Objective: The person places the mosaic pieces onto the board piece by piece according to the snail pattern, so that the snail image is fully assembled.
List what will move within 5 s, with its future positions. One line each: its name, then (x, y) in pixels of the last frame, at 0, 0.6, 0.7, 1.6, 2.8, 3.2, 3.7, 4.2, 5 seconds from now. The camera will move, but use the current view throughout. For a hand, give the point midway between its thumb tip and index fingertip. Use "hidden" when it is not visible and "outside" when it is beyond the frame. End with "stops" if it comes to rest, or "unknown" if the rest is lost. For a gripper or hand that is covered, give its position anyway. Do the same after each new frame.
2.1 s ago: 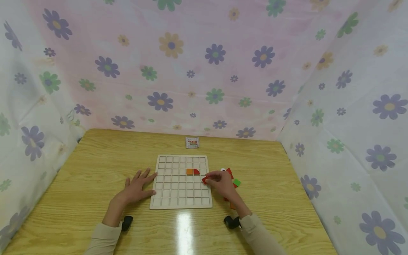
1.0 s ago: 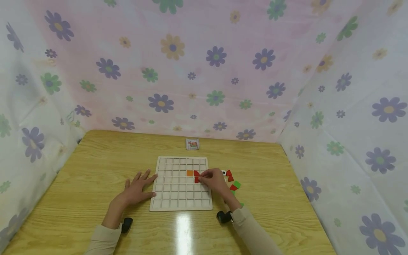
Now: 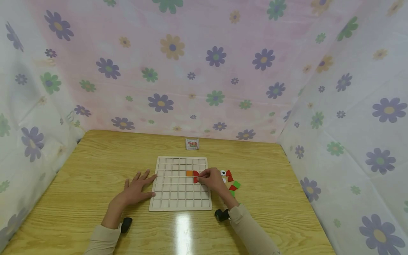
orange square tile: (233, 208) (233, 208) (233, 208) (233, 208) (233, 208) (233, 208) (233, 209) (232, 211) (222, 201)
right hand: (201, 179) (201, 181) (201, 181) (205, 179) (239, 208) (238, 208) (237, 211) (237, 213) (226, 200)

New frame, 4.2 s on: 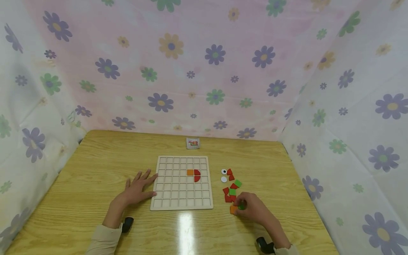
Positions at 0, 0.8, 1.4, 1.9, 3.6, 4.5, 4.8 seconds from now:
orange square tile: (233, 210) (223, 200) (213, 197) (206, 191) (191, 179) stops
right hand: (238, 212) (227, 199) (217, 197) (209, 191) (195, 177) stops

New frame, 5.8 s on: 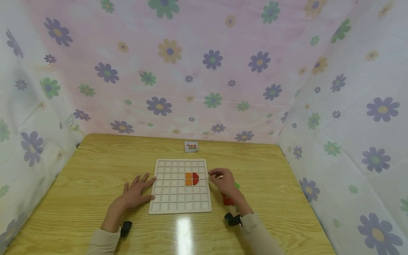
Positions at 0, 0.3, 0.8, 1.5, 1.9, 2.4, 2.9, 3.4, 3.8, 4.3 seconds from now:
red quarter-circle tile: (227, 174) (227, 174) (228, 174) (227, 173) (225, 172) (223, 171) (220, 174) (216, 175) (213, 176) (208, 177)
right hand: (212, 176) (227, 174) (229, 173) (229, 175) (229, 175) (226, 174) (223, 174) (219, 176) (218, 176) (213, 177)

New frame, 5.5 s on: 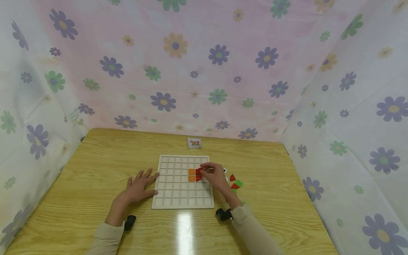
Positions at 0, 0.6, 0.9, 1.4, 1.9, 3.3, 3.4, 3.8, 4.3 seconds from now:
red quarter-circle tile: (201, 169) (192, 171) (189, 171) (186, 172) stops
right hand: (204, 169) (196, 169) (193, 169) (190, 169) stops

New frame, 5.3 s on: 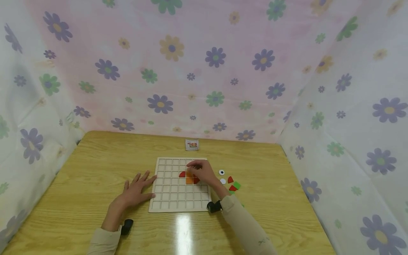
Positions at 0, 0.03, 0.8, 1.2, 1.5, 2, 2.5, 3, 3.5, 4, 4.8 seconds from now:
red quarter-circle tile: (230, 180) (230, 180) (230, 180) (230, 180) (230, 180) (231, 179) (231, 179) (226, 180) (217, 180) (206, 190) (190, 187)
right hand: (191, 169) (191, 169) (224, 176) (233, 179) (233, 180) (233, 181) (232, 180) (229, 180) (221, 180) (211, 188) (193, 187)

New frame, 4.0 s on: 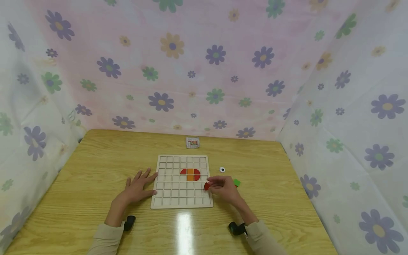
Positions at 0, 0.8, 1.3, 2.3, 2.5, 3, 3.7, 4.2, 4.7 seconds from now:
red quarter-circle tile: (207, 186) (191, 183) (184, 179) stops
right hand: (212, 185) (194, 184) (187, 179) (187, 177) (187, 177) (187, 177) (191, 173) (213, 174) (227, 185)

